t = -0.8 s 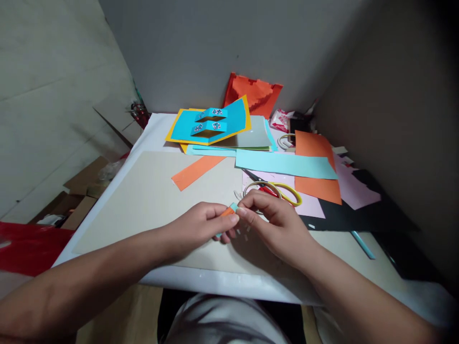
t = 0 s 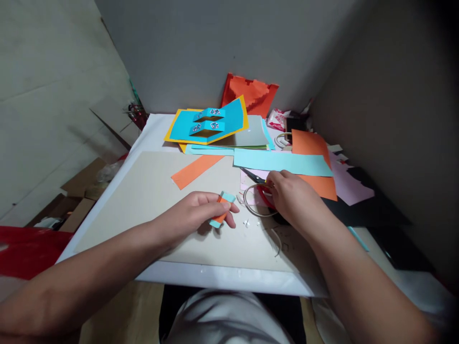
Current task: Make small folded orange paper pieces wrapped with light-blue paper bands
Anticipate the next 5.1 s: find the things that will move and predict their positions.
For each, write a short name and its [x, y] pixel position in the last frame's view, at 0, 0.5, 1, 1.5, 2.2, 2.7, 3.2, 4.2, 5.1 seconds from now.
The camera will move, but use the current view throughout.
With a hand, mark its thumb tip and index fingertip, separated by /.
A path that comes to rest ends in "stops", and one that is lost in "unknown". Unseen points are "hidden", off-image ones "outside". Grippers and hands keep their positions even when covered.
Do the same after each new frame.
folded orange paper piece with light-blue bands: [222, 209] [216, 203] [217, 200] [214, 191] [207, 187] [210, 193] stops
scissors with red and yellow handles: [263, 182] [261, 182] [266, 187] [267, 179] [253, 200] [250, 205] [251, 206] [248, 207] [248, 209]
thin ring-shaped tape roll: [260, 201] [234, 200] stops
left hand: [234, 203]/[234, 225] [226, 196]/[227, 217] [230, 196]/[229, 213] [227, 194]/[225, 199] [220, 193]/[217, 193] [222, 202]/[219, 202] [225, 203]/[221, 204] [224, 205]/[221, 204] [226, 206]/[220, 208]
right hand: [276, 188]/[269, 188] [262, 188]/[263, 191] [273, 192]/[284, 198] [256, 192]/[265, 195] [248, 230]/[265, 218] [249, 231]/[265, 230] [247, 240]/[264, 228] [241, 241]/[262, 231] [245, 239]/[258, 232]

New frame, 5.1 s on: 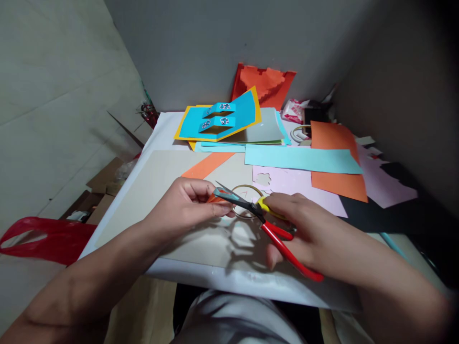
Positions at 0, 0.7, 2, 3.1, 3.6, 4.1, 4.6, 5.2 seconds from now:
folded orange paper piece with light-blue bands: [221, 197] [221, 197] [223, 198] [225, 196] [225, 196] [225, 198] [239, 216] [235, 216]
scissors with red and yellow handles: [262, 212] [264, 214] [265, 212] [266, 212] [272, 200] [277, 181] [282, 184] [282, 184]
left hand: [238, 209]/[232, 211] [237, 209]/[232, 211] [229, 192]/[234, 204] [231, 192]/[230, 208] [230, 191]/[236, 202] [227, 191]/[222, 217] [246, 215]/[255, 221] [242, 219]/[249, 181]
right hand: [259, 245]/[273, 237] [262, 240]/[274, 248] [254, 230]/[276, 238] [253, 230]/[281, 241] [261, 218]/[268, 228] [279, 192]/[293, 196] [253, 214]/[257, 215] [252, 210]/[256, 221]

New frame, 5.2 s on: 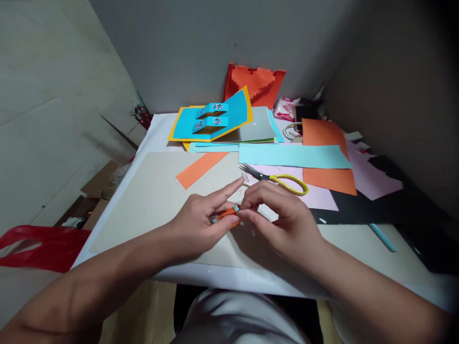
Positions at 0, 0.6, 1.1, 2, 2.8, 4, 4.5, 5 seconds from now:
folded orange paper piece with light-blue bands: [229, 214] [238, 208] [230, 205] [232, 206] [234, 209] [237, 197] [230, 190] [230, 191]
left hand: [235, 217]/[241, 179] [235, 214]/[246, 199] [237, 212]/[237, 206] [240, 209]/[241, 205] [239, 214]/[240, 214] [225, 194]/[227, 205] [230, 195]/[228, 201] [230, 195]/[231, 195]
right hand: [244, 208]/[248, 218] [248, 196]/[257, 202] [247, 212]/[245, 203] [240, 212]/[239, 217] [246, 203]/[248, 208] [244, 201]/[239, 204] [239, 201]/[235, 210] [240, 200]/[235, 211]

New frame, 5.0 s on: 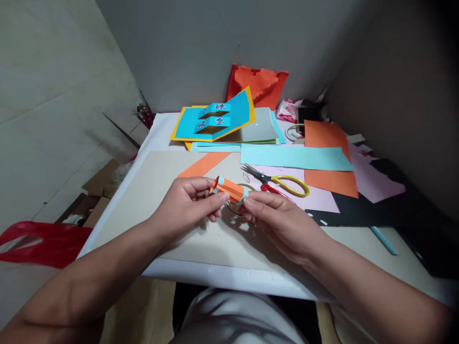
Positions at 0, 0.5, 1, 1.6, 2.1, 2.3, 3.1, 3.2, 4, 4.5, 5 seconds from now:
folded orange paper piece with light-blue bands: [232, 190] [237, 183] [235, 188] [235, 192] [240, 204] [237, 211] stops
left hand: [232, 195]/[232, 194] [223, 191]/[221, 178] [218, 194]/[221, 187] [222, 193]/[225, 191] [231, 207]/[228, 213] [232, 211]/[230, 216] [231, 211]/[229, 217] [231, 211]/[229, 217] [234, 211]/[229, 207] [237, 211]/[224, 217] [236, 211]/[232, 203]
right hand: [242, 200]/[237, 211] [248, 192]/[245, 205] [246, 196]/[237, 200] [245, 198]/[239, 206] [240, 206]/[241, 201] [238, 209]/[238, 210] [243, 208]/[239, 212] [242, 208]/[238, 210] [239, 210]/[236, 210] [236, 214]/[236, 213] [239, 208]/[241, 208]

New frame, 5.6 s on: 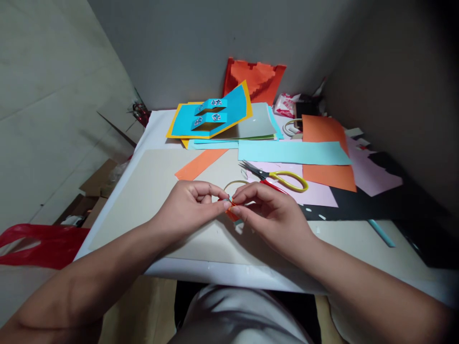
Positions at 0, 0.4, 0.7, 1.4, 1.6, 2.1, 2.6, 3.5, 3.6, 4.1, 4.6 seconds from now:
folded orange paper piece with light-blue bands: [232, 209] [233, 212] [234, 218] [226, 211] [223, 202] [229, 195] [234, 188] [236, 193] [236, 191] [232, 194] [230, 194]
left hand: [231, 203]/[227, 202] [233, 205]/[226, 206] [232, 208]/[225, 211] [219, 200]/[210, 209] [214, 191]/[204, 202] [218, 190]/[212, 203] [232, 191]/[228, 184] [230, 196]/[219, 208] [230, 195]/[224, 203] [223, 193]/[210, 206] [220, 193]/[208, 206]
right hand: [233, 207]/[237, 209] [235, 204]/[235, 209] [235, 205]/[234, 212] [236, 203]/[239, 214] [229, 207]/[237, 218] [238, 197]/[240, 202] [242, 191]/[247, 200] [241, 193]/[243, 203] [243, 193]/[245, 203] [240, 198]/[235, 202] [238, 200]/[239, 203]

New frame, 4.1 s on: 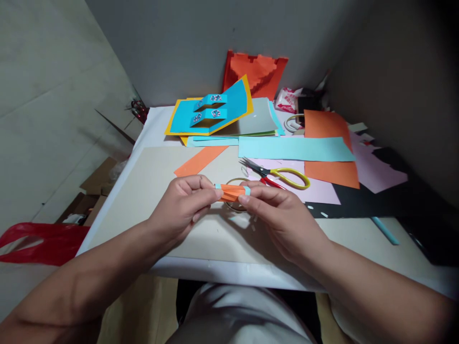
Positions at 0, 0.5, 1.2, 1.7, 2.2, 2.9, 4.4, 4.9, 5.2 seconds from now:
left hand: [223, 192]/[209, 205] [219, 191]/[207, 205] [223, 199]/[210, 215] [224, 201]/[211, 215] [227, 201]/[224, 206] [226, 194]/[222, 202] [226, 191]/[225, 201] [223, 183]/[220, 195] [222, 183]/[224, 191]
right hand: [240, 196]/[235, 200] [238, 198]/[239, 202] [237, 205]/[238, 197] [238, 203]/[236, 196] [241, 197]/[239, 196] [251, 190]/[251, 196] [245, 194]/[244, 194] [245, 193]/[247, 194] [242, 195]/[245, 200]

